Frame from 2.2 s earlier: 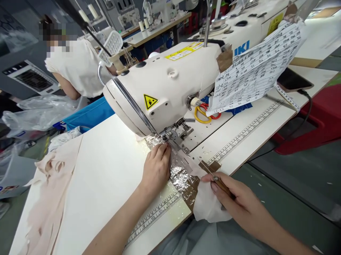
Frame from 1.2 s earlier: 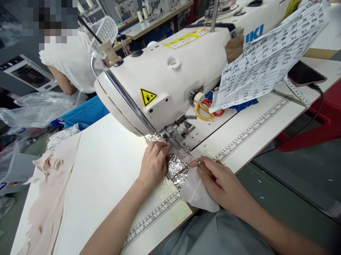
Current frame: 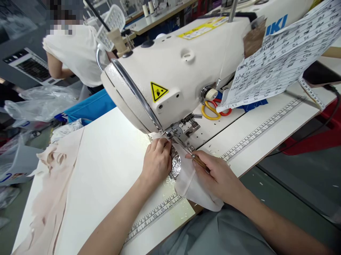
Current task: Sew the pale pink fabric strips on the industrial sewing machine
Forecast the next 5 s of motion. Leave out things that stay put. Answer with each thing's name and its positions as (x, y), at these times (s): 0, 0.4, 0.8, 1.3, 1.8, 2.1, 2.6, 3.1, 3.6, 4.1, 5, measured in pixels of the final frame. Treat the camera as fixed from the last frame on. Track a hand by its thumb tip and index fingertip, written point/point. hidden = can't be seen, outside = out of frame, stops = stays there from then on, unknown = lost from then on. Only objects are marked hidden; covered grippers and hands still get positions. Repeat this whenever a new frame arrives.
wooden-handled awl: (199, 162) (198, 164) (182, 218) (198, 158) (184, 152) (184, 152) (184, 152) (184, 151) (184, 149) (222, 196) (219, 184)
pale pink fabric strip: (189, 177) (186, 178) (171, 193) (180, 171) (176, 166) (176, 167) (175, 167) (175, 167) (175, 167) (192, 182) (194, 181)
left hand: (168, 151)/(173, 143) (169, 151)/(174, 142) (171, 147)/(172, 148) (166, 139)/(167, 144) (166, 139)/(167, 143) (166, 139)/(167, 142) (166, 140)/(167, 142) (167, 140)/(166, 142) (164, 142)/(168, 143) (169, 153)/(178, 147) (175, 158)/(179, 144)
right hand: (195, 161)/(188, 163) (193, 165)/(185, 160) (186, 216)/(164, 213) (198, 159)/(192, 154) (189, 155)/(183, 148) (188, 155)/(182, 147) (190, 156)/(182, 148) (189, 156)/(182, 148) (191, 156)/(183, 146) (231, 198)/(217, 196) (228, 187)/(213, 179)

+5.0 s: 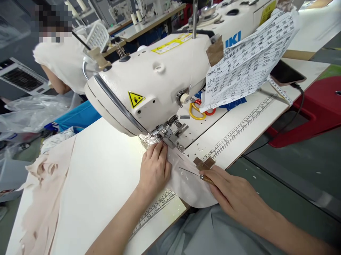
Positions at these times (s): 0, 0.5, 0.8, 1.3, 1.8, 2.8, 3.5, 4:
wooden-handled awl: (206, 178) (197, 173) (194, 171) (183, 165) (185, 169) (205, 161) (206, 162) (205, 168)
pale pink fabric strip: (184, 178) (185, 177) (184, 174) (179, 174) (174, 172) (180, 160) (176, 156) (148, 143)
left hand: (165, 159)/(169, 145) (172, 164)/(173, 147) (173, 165)/(174, 149) (167, 159)/(167, 145) (161, 157)/(165, 146) (173, 163)/(171, 150) (173, 164)/(171, 150) (171, 160)/(168, 147)
right hand: (213, 181)/(200, 175) (206, 173)/(195, 169) (204, 173)/(191, 168) (192, 166)/(181, 164) (190, 172)/(182, 170) (201, 162)/(198, 164) (201, 163)/(197, 161) (198, 167)/(191, 162)

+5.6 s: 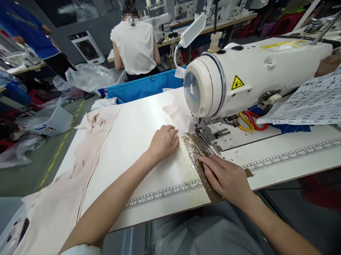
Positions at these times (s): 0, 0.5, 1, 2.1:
left hand: (177, 135)/(180, 131) (181, 101)/(178, 101) (172, 91)/(169, 95) (170, 93)/(172, 83)

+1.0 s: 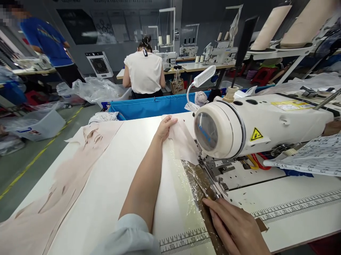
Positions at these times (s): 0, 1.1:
left hand: (179, 119)/(175, 121) (178, 121)/(179, 111)

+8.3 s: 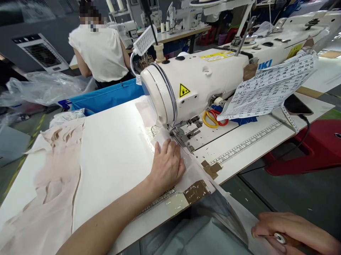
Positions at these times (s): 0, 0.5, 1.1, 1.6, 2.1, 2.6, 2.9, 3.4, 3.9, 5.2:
wooden-handled awl: hidden (255, 215) (231, 194) (227, 193) (223, 191) (237, 200) (238, 200) (247, 207) (207, 225) (186, 148)
pale pink fabric strip: (200, 174) (199, 172) (197, 168) (198, 177) (195, 172) (195, 171) (195, 169) (196, 166) (184, 178) (177, 154)
left hand: (182, 158)/(179, 145) (184, 158)/(180, 147) (179, 154)/(178, 145) (173, 153)/(176, 144) (171, 148)/(174, 139) (177, 154)/(178, 143) (178, 156)/(180, 145) (176, 153)/(178, 143) (172, 140)/(173, 142) (173, 138)/(172, 139)

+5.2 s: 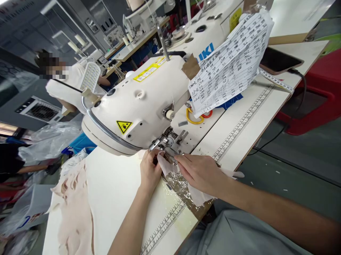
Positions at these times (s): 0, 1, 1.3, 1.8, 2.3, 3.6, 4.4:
wooden-handled awl: (177, 160) (176, 159) (188, 172) (252, 216) (246, 202) (202, 180) (193, 173)
pale pink fabric strip: (170, 169) (169, 168) (172, 171) (196, 179) (206, 188) (197, 190) (190, 193)
left hand: (162, 154)/(162, 154) (162, 155)/(162, 155) (161, 159)/(166, 157) (166, 166)/(171, 156) (165, 167)/(170, 155) (161, 164)/(168, 155) (164, 167)/(170, 160)
right hand: (180, 163)/(176, 160) (181, 164)/(176, 159) (197, 174)/(188, 173) (250, 216)/(230, 211) (230, 205)/(222, 199) (198, 181)/(198, 188) (189, 172)/(184, 173)

